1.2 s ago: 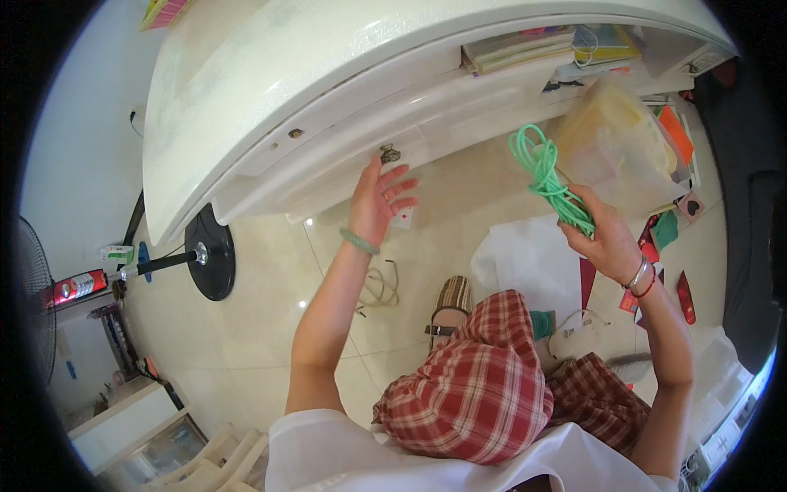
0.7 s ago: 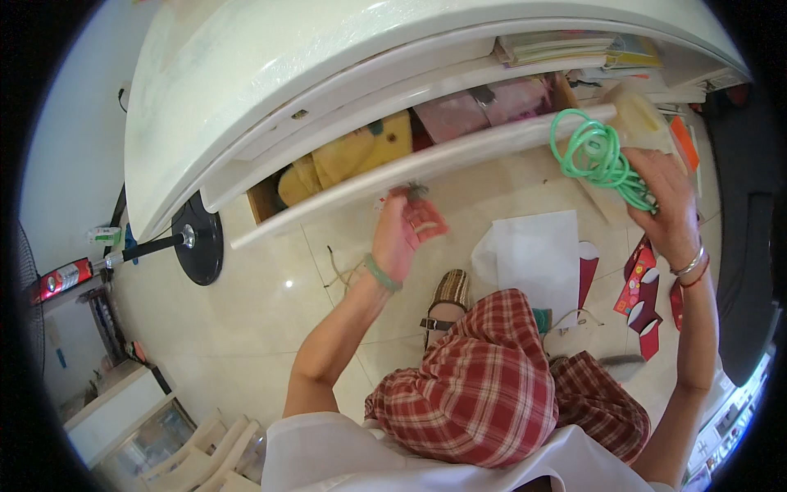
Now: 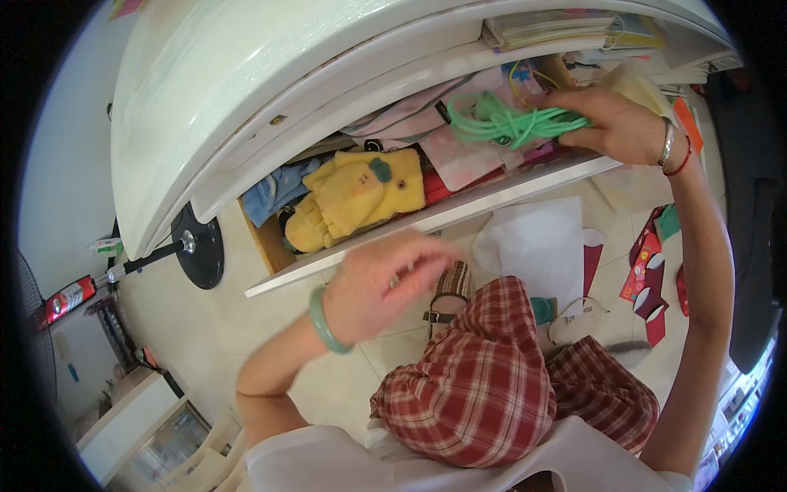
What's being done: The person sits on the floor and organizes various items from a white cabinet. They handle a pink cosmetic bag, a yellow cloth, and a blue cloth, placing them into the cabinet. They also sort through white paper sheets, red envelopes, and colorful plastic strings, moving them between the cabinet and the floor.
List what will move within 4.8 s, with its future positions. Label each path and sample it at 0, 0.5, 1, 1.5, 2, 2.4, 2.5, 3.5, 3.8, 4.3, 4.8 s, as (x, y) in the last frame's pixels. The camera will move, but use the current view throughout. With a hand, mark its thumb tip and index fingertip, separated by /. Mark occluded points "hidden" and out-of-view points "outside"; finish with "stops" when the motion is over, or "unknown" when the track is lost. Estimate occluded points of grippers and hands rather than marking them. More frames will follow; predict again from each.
coiled green cord: (514, 122) (519, 152) (503, 167) (548, 160) (561, 156) (561, 156) (561, 156) hidden hidden hidden hidden
white cabinet drawer: (424, 215) (424, 215) (424, 215) (450, 227) (449, 219) (461, 221) (457, 219) (491, 146) (510, 149) stops
dark red envelope with white flap: (593, 258) (593, 258) (593, 258) (593, 258) (593, 258) (593, 258) (593, 258) (593, 258) (591, 252) (646, 298) (642, 318)
left hand: (436, 263)/(451, 250) (450, 190)/(495, 174) (464, 194)/(476, 150) (475, 231)/(504, 178) (472, 223)/(499, 174) (472, 225)/(502, 166) (471, 224)/(499, 167) (418, 106)/(443, 83) (512, 256)/(510, 250) (645, 333)/(639, 309) (607, 350)/(633, 297)
right hand: (568, 141)/(546, 110) (571, 153)/(545, 133) (554, 162)/(535, 152) (566, 185)/(568, 161) (570, 121)/(565, 107) (539, 100)/(540, 80) (524, 99)/(534, 68) (586, 287)/(586, 283) (588, 280)/(590, 279) (632, 312)/(626, 316) (645, 345)/(653, 339)

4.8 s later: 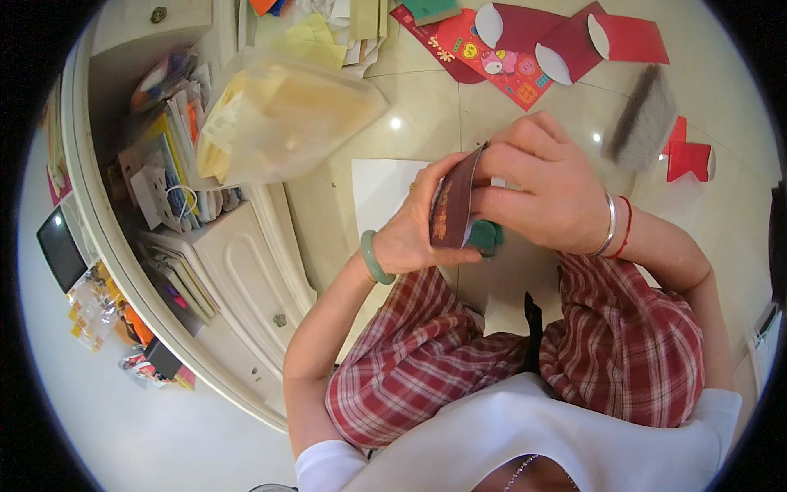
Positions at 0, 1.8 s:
dark red envelope with white flap: (455, 199) (514, 45)
left hand: (477, 265)/(465, 156) (270, 160)/(257, 144)
right hand: (503, 215)/(497, 201) (567, 58)/(578, 60)

